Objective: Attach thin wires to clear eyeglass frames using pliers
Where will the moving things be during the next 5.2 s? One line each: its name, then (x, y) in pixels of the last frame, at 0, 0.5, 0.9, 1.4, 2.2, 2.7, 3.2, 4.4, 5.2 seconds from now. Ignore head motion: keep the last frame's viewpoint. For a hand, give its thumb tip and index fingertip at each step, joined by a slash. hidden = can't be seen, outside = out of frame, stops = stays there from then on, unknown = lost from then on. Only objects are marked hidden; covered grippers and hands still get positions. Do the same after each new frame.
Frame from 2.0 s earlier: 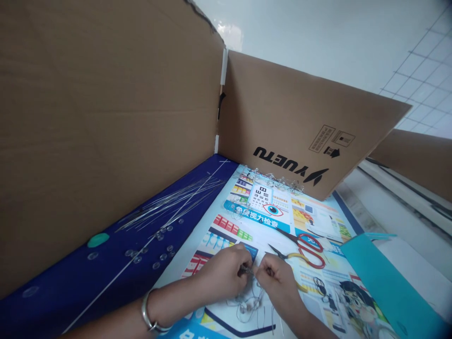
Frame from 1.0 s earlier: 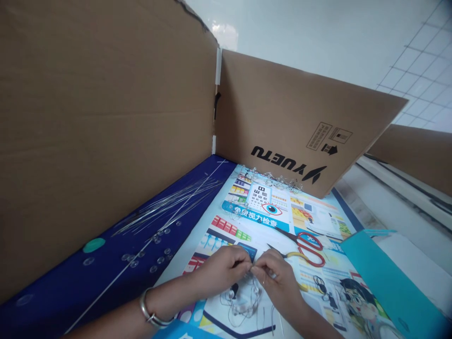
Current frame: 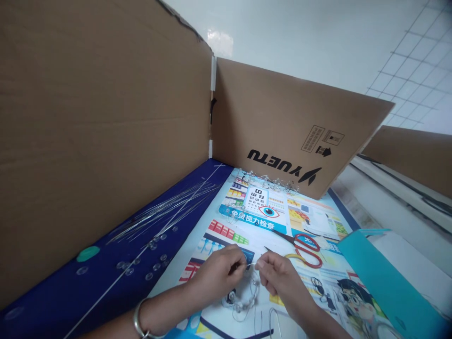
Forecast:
clear bead and wire ring ornament: (244, 293) (245, 293) (245, 294) (246, 301) (244, 303) (241, 300) (240, 302) (241, 306) (246, 304)
left hand: (239, 266)/(241, 274) (240, 266)/(241, 275) (241, 265)/(242, 275) (238, 277)/(244, 278) (236, 279)/(246, 279) (238, 277)/(249, 276) (238, 277)/(245, 273) (237, 279)/(250, 282) (247, 277)/(244, 286)
right hand: (259, 260)/(260, 272) (255, 260)/(258, 270) (255, 262)/(257, 271) (258, 268)/(258, 277) (261, 284)/(254, 283) (258, 300)/(250, 290) (257, 307)/(249, 299) (256, 296)/(252, 295) (257, 270)/(256, 278)

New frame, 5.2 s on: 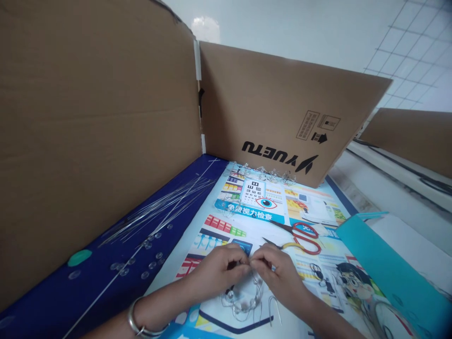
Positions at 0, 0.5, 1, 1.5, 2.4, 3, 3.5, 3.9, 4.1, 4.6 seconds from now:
clear bead and wire ring ornament: (244, 294) (242, 296) (240, 298) (239, 299) (240, 302) (238, 303) (239, 304) (237, 304) (241, 299) (235, 286)
left hand: (245, 268)/(242, 277) (243, 265)/(244, 271) (245, 264)/(244, 269) (246, 263)/(243, 270) (246, 268)/(248, 278) (241, 266)/(244, 271) (240, 263)/(240, 270) (240, 265)/(241, 271) (239, 263)/(240, 269) (235, 252)/(234, 259)
right hand: (255, 261)/(254, 269) (250, 271)/(252, 262) (254, 275)/(253, 276) (253, 274)/(250, 273) (255, 278)/(252, 278) (254, 277)/(252, 279) (253, 277)/(250, 276) (253, 280)/(249, 279) (255, 279)/(250, 267) (289, 263)/(281, 243)

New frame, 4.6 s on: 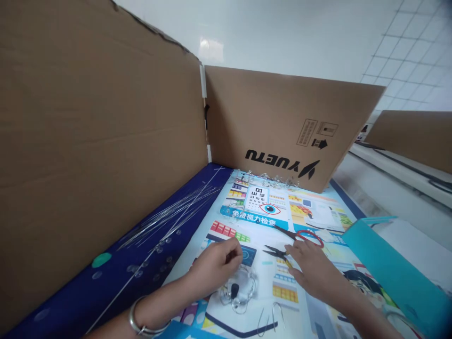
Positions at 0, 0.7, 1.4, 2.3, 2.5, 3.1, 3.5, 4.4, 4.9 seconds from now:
clear bead and wire ring ornament: (239, 289) (239, 289) (240, 296) (241, 298) (241, 299) (241, 302) (242, 306) (245, 304) (245, 298)
yellow-handled pliers: (284, 255) (270, 259) (268, 273) (264, 276) (265, 276) (266, 278) (264, 280) (262, 280) (266, 277)
left hand: (238, 256)/(238, 263) (238, 258)/(239, 265) (239, 260)/(240, 267) (241, 264)/(242, 269) stops
right hand: (292, 268)/(285, 249) (285, 271)/(273, 254) (271, 282)/(268, 267) (271, 282)/(268, 271) (271, 282)/(269, 272) (272, 285)/(268, 273) (272, 286)/(267, 274) (275, 287)/(267, 277) (277, 282)/(272, 273)

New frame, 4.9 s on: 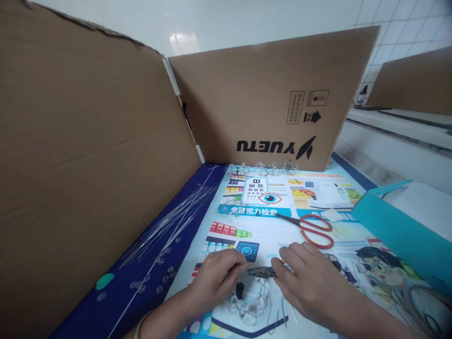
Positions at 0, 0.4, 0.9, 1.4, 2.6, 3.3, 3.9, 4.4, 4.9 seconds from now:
yellow-handled pliers: (269, 272) (269, 273) (268, 276) (268, 278) (270, 277) (270, 276) (267, 279) (267, 283) (267, 279)
left hand: (242, 266)/(245, 270) (242, 268)/(247, 274) (241, 271)/(247, 278) (242, 274)/(248, 281) (244, 268)/(248, 274) (241, 272)/(247, 276) (241, 282)/(251, 286) (241, 287)/(252, 287) (241, 282)/(253, 286)
right hand: (282, 275)/(275, 267) (283, 277)/(273, 266) (283, 280)/(277, 275) (283, 281)/(277, 279) (285, 284)/(276, 271) (287, 286)/(278, 277) (283, 291)/(279, 292) (281, 295)/(281, 295) (283, 287)/(277, 281)

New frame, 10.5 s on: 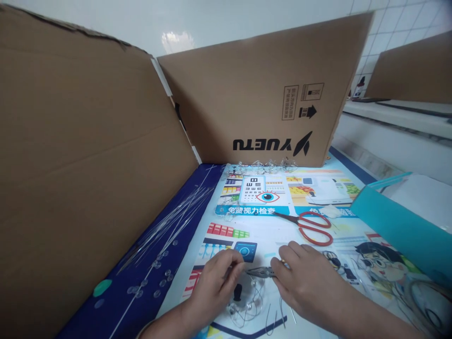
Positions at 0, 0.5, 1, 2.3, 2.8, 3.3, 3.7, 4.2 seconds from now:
clear bead and wire ring ornament: (245, 297) (245, 299) (247, 302) (245, 294) (247, 298) (248, 293) (255, 290) (254, 289)
yellow-handled pliers: (268, 272) (267, 275) (265, 276) (270, 267) (276, 254) (288, 242) stops
left hand: (240, 263)/(241, 273) (240, 267)/(240, 273) (241, 264)/(241, 270) (237, 261)/(237, 269) (239, 264)/(242, 270) (241, 265)/(246, 263) (243, 274)/(254, 267) (244, 268)/(250, 273)
right hand: (279, 277)/(277, 271) (279, 282)/(275, 274) (279, 282)/(273, 275) (278, 269)/(275, 264) (278, 259)/(272, 247) (254, 261)/(247, 259) (260, 259)/(256, 259) (260, 256)/(256, 256)

